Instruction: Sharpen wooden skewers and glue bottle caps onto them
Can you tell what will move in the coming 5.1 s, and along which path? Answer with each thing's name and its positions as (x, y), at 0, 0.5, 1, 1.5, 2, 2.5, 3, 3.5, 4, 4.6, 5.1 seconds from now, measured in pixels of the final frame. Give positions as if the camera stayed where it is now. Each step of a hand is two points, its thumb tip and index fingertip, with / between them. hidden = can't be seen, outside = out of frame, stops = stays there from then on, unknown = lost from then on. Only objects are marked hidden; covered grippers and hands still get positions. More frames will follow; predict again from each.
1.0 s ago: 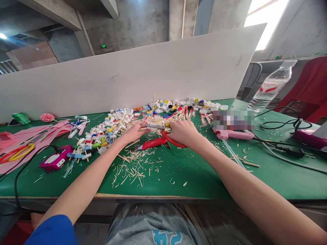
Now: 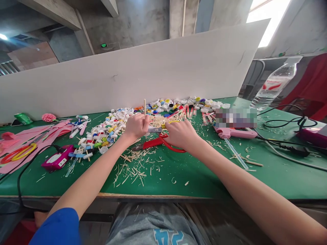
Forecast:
red and yellow scissors: (164, 131) (169, 127) (170, 126) (176, 129) (184, 131) stops
wooden skewer: (145, 111) (157, 105) (161, 102) hidden hidden hidden hidden hidden hidden hidden hidden
white bottle cap: hidden hidden (149, 122) (143, 122) (150, 125) hidden hidden hidden (152, 126) (155, 128) (156, 127)
left hand: (149, 115)/(146, 127) (148, 116)/(144, 114) (154, 122)/(150, 123) (145, 123)/(144, 122) (152, 127)/(153, 123) (156, 128)/(156, 125) (156, 128)/(155, 130) (152, 125)/(153, 125) (156, 129)/(154, 125) (157, 133)/(159, 126) (157, 132)/(158, 126)
right hand: (167, 133)/(170, 132) (164, 129)/(174, 129) (159, 130)/(173, 132) (172, 132)/(181, 133) (161, 128)/(163, 123) (162, 127)/(164, 129) (163, 127)/(165, 130) (166, 124)/(168, 127) (160, 129)/(160, 127) (160, 127)/(159, 129) (160, 129)/(159, 131)

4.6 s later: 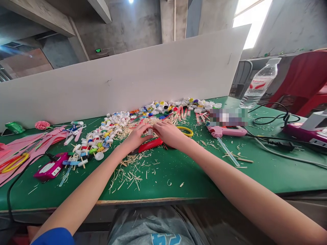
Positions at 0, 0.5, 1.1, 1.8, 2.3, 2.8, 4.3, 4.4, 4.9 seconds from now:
white bottle cap: (150, 131) (151, 130) (150, 126) (139, 122) (133, 117) (138, 121) (193, 142) stops
pink hot glue gun: (223, 131) (223, 131) (223, 131) (223, 131) (223, 131) (223, 131) (247, 127) (248, 130) (243, 137)
left hand: (152, 136)/(154, 128) (152, 135)/(153, 129) (152, 131)/(150, 125) (141, 125)/(138, 121) (135, 119)/(134, 115) (140, 123)/(140, 119) (196, 145)/(192, 140) stops
right hand: (154, 130)/(154, 131) (155, 131)/(154, 133) (157, 127)/(157, 129) (166, 132)/(164, 133) (166, 127)/(165, 126) (179, 122)/(178, 122) (235, 133)/(222, 125) (237, 138)/(221, 129) (233, 145)/(212, 137)

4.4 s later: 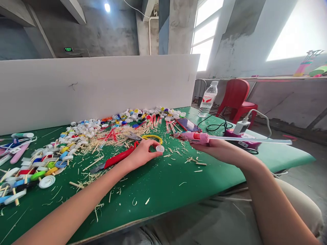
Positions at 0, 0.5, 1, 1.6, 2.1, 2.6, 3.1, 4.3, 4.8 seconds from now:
pink hot glue gun: (196, 138) (191, 146) (189, 147) (187, 148) (187, 148) (187, 148) (187, 148) (188, 146) (188, 144)
right hand: (192, 144)/(182, 136) (188, 151)/(174, 144) unknown

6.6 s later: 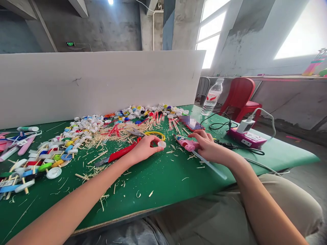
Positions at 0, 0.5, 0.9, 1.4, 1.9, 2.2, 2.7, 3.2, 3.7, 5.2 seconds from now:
white bottle cap: (161, 144) (161, 144) (161, 144) (161, 145) (162, 144) (162, 144) (161, 140) (146, 121) (80, 152) hidden
pink hot glue gun: (188, 144) (187, 146) (185, 143) (185, 142) (181, 142) stops
left hand: (164, 148)/(161, 144) (163, 148)/(160, 144) (163, 148)/(160, 144) (163, 148)/(160, 144) (164, 148)/(160, 145) (165, 148)/(159, 145) (160, 143)/(156, 138) (64, 135)/(66, 135) outside/(7, 145) (3, 150)/(18, 149)
right hand: (196, 148)/(188, 139) (201, 148)/(189, 139) (198, 144)/(189, 137) (195, 143)/(190, 138) (180, 131)/(180, 132) (161, 133)/(167, 137) (160, 130)/(167, 134) (132, 122)/(140, 125) (69, 140)/(77, 145) (54, 143)/(65, 145)

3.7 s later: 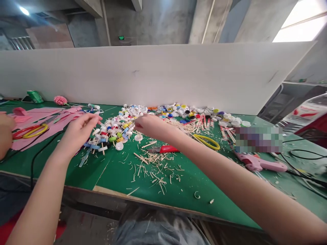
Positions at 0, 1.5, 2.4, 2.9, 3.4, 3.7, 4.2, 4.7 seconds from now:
left hand: (97, 117)/(101, 119) (99, 122)/(103, 123) (101, 123)/(105, 125) (101, 123)/(105, 125) (106, 122)/(108, 124) (110, 124)/(111, 125) (127, 131)/(126, 129) (153, 134)/(149, 133)
right hand: (137, 126)/(141, 132) (126, 125)/(129, 128) (148, 146)/(145, 140) (140, 143)/(140, 143) (142, 143)/(140, 142) (143, 141)/(142, 141) (155, 137)/(156, 140) (185, 151)/(185, 149)

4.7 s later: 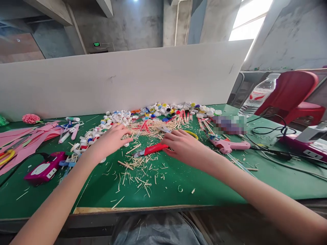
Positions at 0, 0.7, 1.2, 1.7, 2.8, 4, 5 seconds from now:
red utility knife: (153, 149) (148, 154) (155, 142) (157, 147) (170, 127) (177, 129) (162, 153)
left hand: (133, 138)/(131, 137) (135, 136)/(132, 138) (136, 140)/(135, 140) (129, 132)/(128, 135) (122, 129)/(120, 132) (119, 131)/(116, 134) (101, 126)/(97, 129)
right hand: (164, 148)/(165, 147) (153, 156)/(153, 152) (159, 145)/(156, 142) (161, 149)/(157, 145) (173, 130)/(170, 124) (180, 134)/(176, 127) (167, 155)/(161, 151)

